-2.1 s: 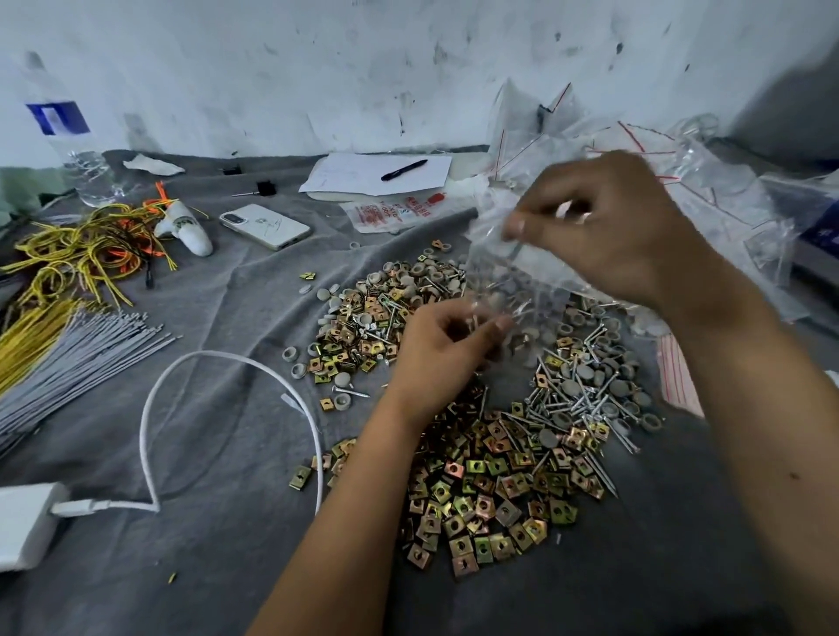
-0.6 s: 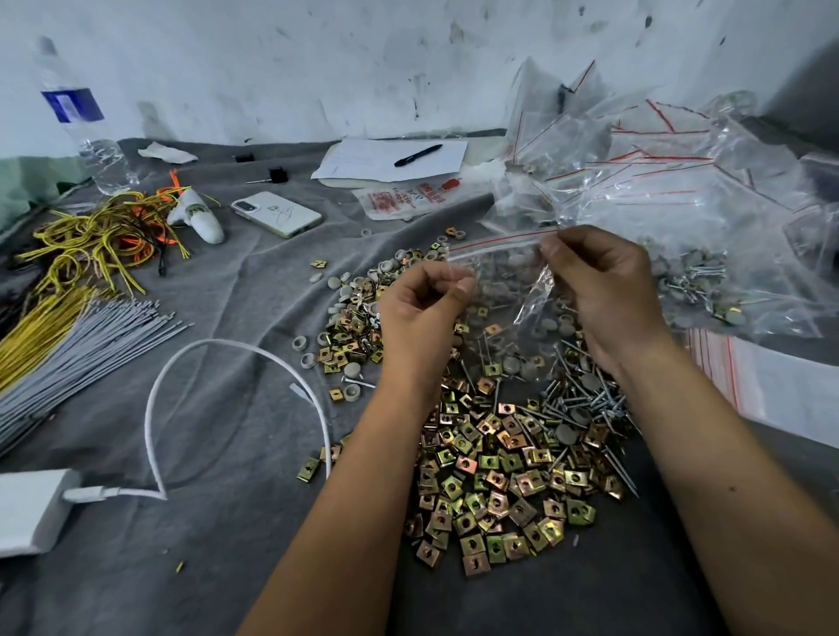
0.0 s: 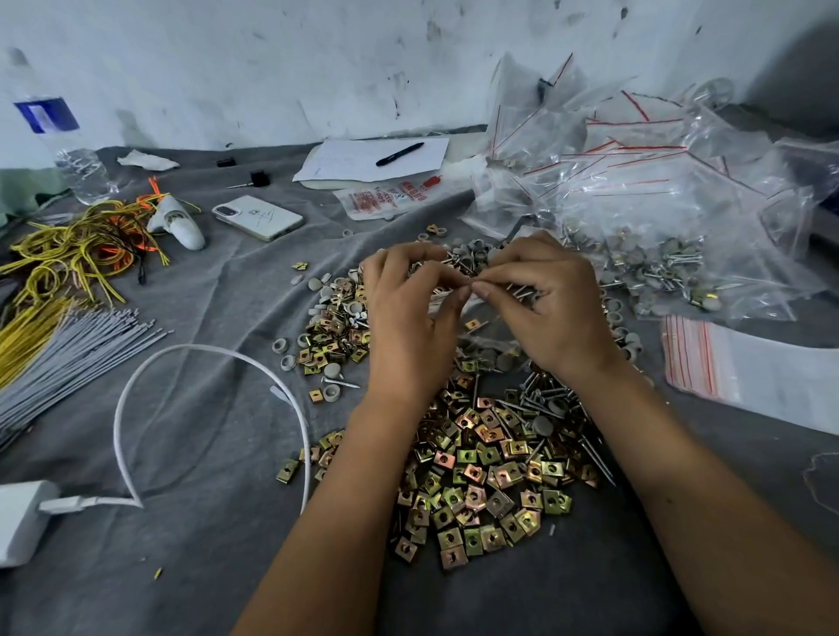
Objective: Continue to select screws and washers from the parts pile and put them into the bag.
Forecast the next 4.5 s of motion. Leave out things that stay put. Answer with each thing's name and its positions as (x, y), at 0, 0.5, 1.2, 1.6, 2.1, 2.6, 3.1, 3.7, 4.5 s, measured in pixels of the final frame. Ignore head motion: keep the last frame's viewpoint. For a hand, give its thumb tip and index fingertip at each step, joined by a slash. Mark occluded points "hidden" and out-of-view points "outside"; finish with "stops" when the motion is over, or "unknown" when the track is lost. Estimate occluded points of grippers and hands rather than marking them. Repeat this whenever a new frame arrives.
clear zip bag filled with screws and washers: (488, 328) (486, 331) (485, 329) (485, 331) (488, 327) (487, 323) (480, 328) (483, 338) (485, 295)
left hand: (460, 285)/(456, 285) (458, 293)/(456, 293) (456, 297)/(454, 296) (454, 298)/(450, 299) (452, 301)/(450, 300) (444, 291)/(441, 295) (460, 291)/(445, 273) (466, 306)/(464, 307) (447, 264)/(445, 265)
right hand: (477, 285)/(479, 278) (472, 289)/(472, 284) (487, 278)/(489, 281) (484, 283)/(484, 278) (495, 274)/(494, 260) (504, 266)/(502, 258) (488, 286)/(486, 278) (474, 299)/(476, 299) (512, 259)/(515, 278)

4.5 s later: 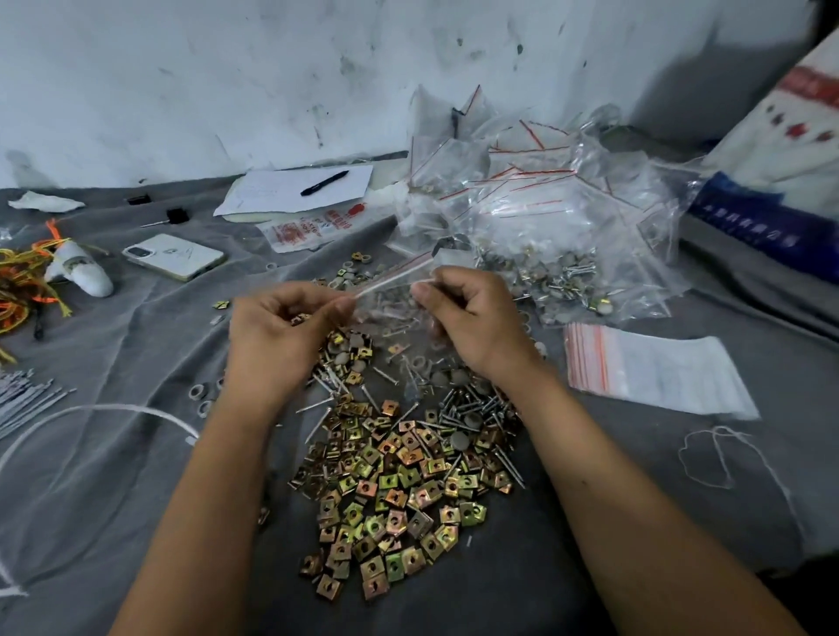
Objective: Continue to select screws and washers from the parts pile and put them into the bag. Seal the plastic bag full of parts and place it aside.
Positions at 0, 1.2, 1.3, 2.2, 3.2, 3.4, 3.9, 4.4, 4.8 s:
clear zip bag filled with screws and washers: (400, 321) (529, 256) (515, 253) (515, 253) hidden hidden hidden hidden hidden
small clear zip bag with red seal line: (655, 370) (665, 350) (671, 349) outside (342, 339) (313, 338) (353, 373) (358, 370) (362, 350)
left hand: (351, 299)/(351, 300) (621, 265)/(598, 245) (624, 261)/(600, 244) (705, 361)/(685, 337) (286, 322)/(294, 330) (276, 325)/(241, 315) (391, 338)/(374, 338) (371, 341)/(383, 348) (372, 341)/(375, 355)
right hand: (417, 287)/(419, 305) (620, 386)/(640, 345) (625, 380)/(648, 343) outside/(836, 310) (410, 316)/(407, 331) (364, 306)/(364, 318) (377, 309)/(384, 344) (366, 313)/(389, 353) (373, 313)/(391, 341)

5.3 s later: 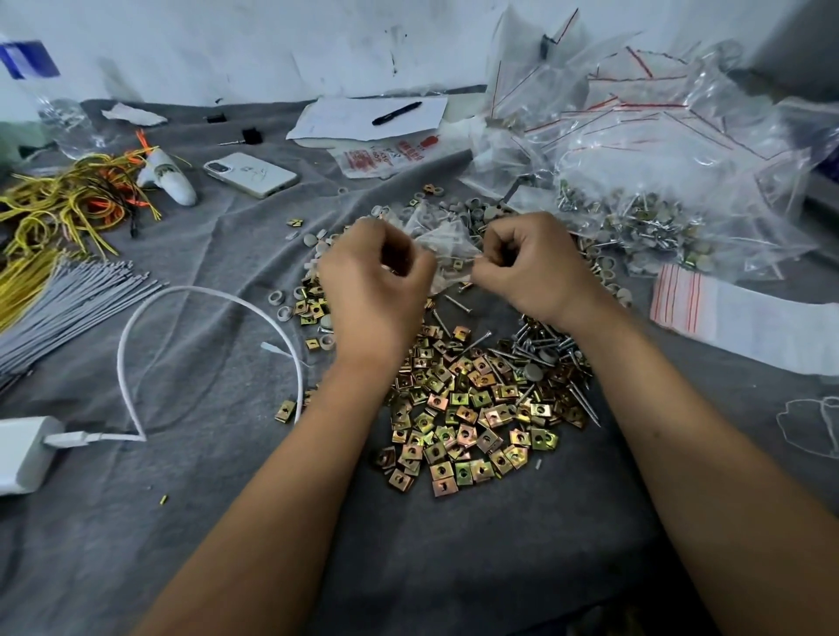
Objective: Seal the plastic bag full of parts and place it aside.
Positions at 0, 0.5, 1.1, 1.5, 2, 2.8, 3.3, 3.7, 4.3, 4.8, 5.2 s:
small clear zip bag with red seal line: (443, 247) (427, 222) (434, 218) (414, 217) (443, 258) (431, 240) (437, 247) (430, 241) (427, 237) (429, 238) (429, 247)
left hand: (408, 248)/(409, 255) (430, 259)/(432, 259) (410, 250)/(406, 260) (380, 241)/(377, 239) (431, 264)/(434, 264) (404, 245)/(408, 275) (418, 257)/(418, 261) (415, 253)/(417, 262) (399, 249)/(405, 260) (400, 250)/(407, 258) (413, 244)/(410, 253)
right hand: (476, 268)/(499, 277) (457, 258)/(470, 266) (463, 252)/(481, 258) (463, 283)/(461, 264) (477, 227)/(471, 221) (449, 284)/(463, 282) (464, 240)/(469, 231) (441, 274)/(452, 258) (430, 321)/(454, 314) (435, 322)/(447, 321) (446, 266)/(438, 252)

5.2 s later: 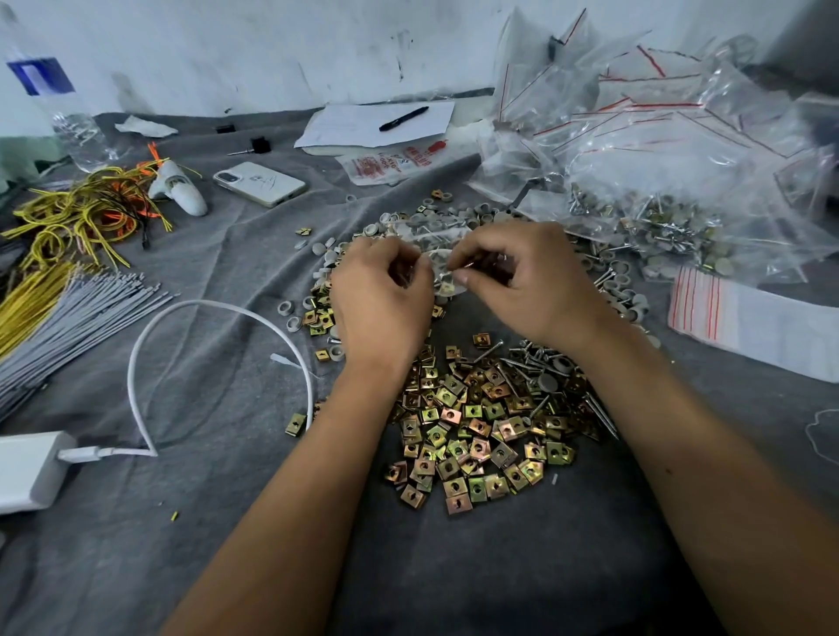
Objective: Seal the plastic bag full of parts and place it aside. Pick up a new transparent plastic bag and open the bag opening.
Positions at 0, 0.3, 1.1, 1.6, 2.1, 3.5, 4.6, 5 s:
small clear zip bag with red seal line: (438, 256) (435, 253) (445, 259) (455, 267) (455, 263) (452, 259) (447, 257) (449, 265)
left hand: (422, 253)/(419, 261) (415, 251)/(412, 266) (427, 259)/(426, 273) (438, 263)/(435, 279) (427, 263)/(430, 277) (421, 261)/(426, 276) (420, 258)/(422, 276) (433, 264)/(433, 279)
right hand: (456, 275)/(448, 261) (466, 265)/(471, 247) (480, 283)/(480, 280) (469, 243)/(490, 241) (500, 240)/(505, 240) (502, 270)/(507, 264) (491, 314)/(507, 301) (455, 273)/(463, 254)

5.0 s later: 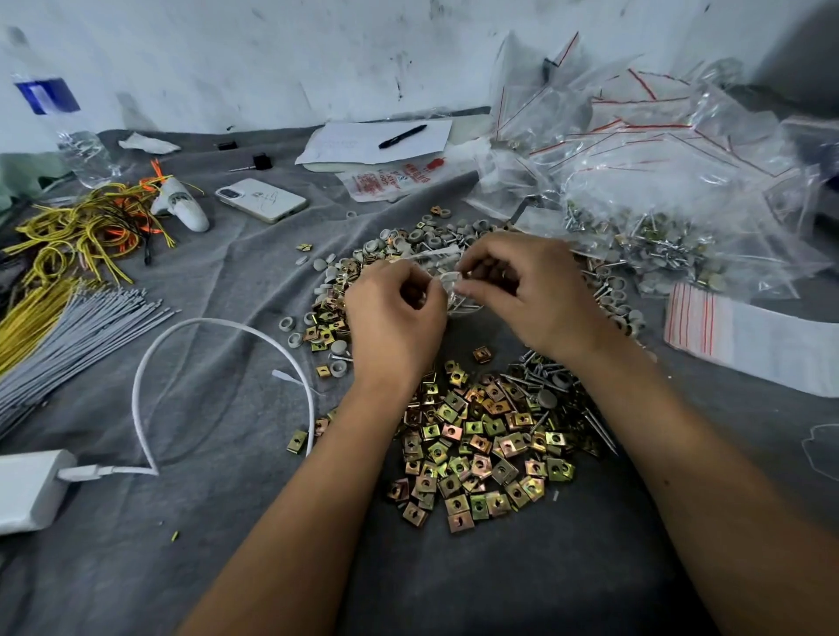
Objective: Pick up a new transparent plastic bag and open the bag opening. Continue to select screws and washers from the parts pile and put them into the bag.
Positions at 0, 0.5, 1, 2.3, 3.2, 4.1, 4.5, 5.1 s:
right hand: (455, 289)/(462, 271) (505, 275)/(514, 277) (493, 311)/(506, 299) (508, 283)/(512, 282) (515, 296)/(521, 285) (546, 258)/(561, 266) (527, 303)/(541, 297) (459, 288)/(469, 270)

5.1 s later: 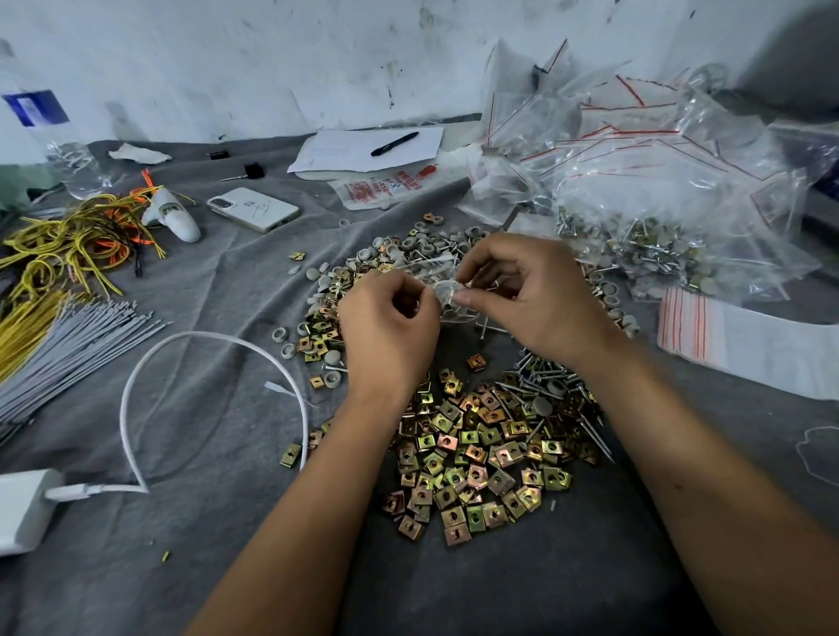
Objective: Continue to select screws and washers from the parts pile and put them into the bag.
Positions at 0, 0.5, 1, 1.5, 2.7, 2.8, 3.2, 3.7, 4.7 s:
small clear zip bag with red seal line: (447, 294) (454, 295) (452, 293) (454, 295) (449, 289) (441, 285) (416, 280) (396, 280) (438, 300)
left hand: (427, 289)/(428, 302) (424, 291)/(431, 305) (423, 290)/(428, 304) (425, 290)/(430, 304) (419, 287)/(428, 300) (410, 281)/(419, 296) (382, 262)/(396, 273) (355, 292)/(370, 277) (410, 284)/(414, 307)
right hand: (452, 297)/(462, 278) (515, 257)/(516, 252) (517, 289)/(536, 293) (504, 300)/(528, 296) (494, 259)/(488, 251) (497, 260)/(492, 252) (481, 311)/(469, 298) (483, 289)/(470, 279) (453, 294)/(450, 272)

